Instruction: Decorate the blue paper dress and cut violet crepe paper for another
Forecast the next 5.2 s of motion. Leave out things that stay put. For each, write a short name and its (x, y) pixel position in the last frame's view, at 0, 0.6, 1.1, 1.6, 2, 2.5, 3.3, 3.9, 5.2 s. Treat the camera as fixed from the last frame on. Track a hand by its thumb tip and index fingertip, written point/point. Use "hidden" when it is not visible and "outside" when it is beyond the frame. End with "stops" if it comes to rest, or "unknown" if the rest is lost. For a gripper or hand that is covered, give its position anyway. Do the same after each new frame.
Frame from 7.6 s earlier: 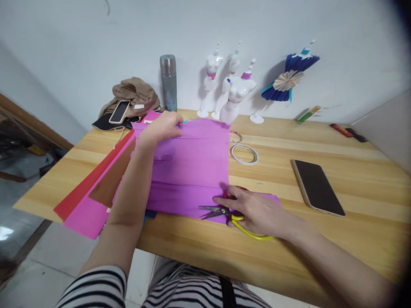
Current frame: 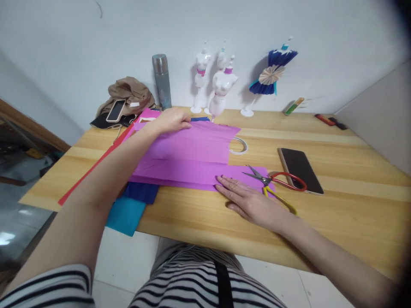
left hand: (189, 126)/(186, 129) (200, 168)/(203, 171) (208, 202)/(216, 189) (207, 192)/(213, 176) (203, 188)/(209, 171) unknown
right hand: (229, 201)/(214, 185) (232, 198)/(223, 172) (232, 176)/(227, 175) (228, 178)/(227, 175) (225, 179)/(225, 176) (223, 177)/(227, 180) (222, 176)/(228, 180) (229, 169)/(230, 170) (227, 179)/(222, 165)

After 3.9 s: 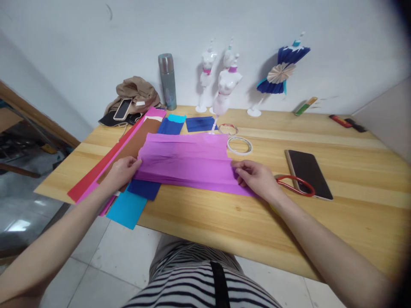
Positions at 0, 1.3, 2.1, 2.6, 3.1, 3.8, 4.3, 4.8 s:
left hand: (142, 162)/(137, 169) (142, 171)/(135, 170) (142, 167)/(138, 169) (141, 163)/(137, 167) (141, 163)/(137, 166) (140, 166)/(136, 168) (141, 167)/(140, 162) (224, 218)/(218, 181)
right hand: (232, 169)/(233, 170) (229, 179)/(224, 164) (228, 178)/(224, 166) (230, 175)/(227, 171) (230, 175)/(225, 170) (229, 175)/(221, 171) stops

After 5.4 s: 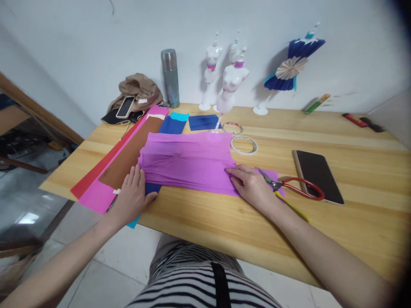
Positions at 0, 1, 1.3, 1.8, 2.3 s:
left hand: (156, 190)/(145, 170) (160, 195)/(163, 178) (163, 197)/(167, 177) (154, 174)/(154, 174) (153, 159)/(145, 153)
right hand: (232, 175)/(223, 171) (217, 198)/(205, 186) (211, 203)/(199, 190) (221, 182)/(212, 178) (227, 176)/(222, 167)

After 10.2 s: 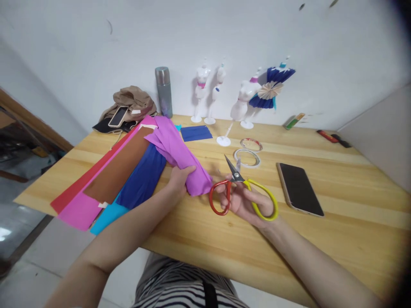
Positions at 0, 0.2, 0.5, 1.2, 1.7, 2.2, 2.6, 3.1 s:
scissors with red and yellow handles: (239, 181) (235, 198) (231, 201) (235, 201) (237, 203) (230, 199) (228, 201) (224, 200)
right hand: (242, 190)/(224, 181) (247, 189)/(227, 207) (234, 190)/(222, 209) (240, 193)/(227, 209) (242, 200)/(232, 213) (232, 191)/(221, 205) (231, 193)/(218, 207) (227, 192)/(215, 207)

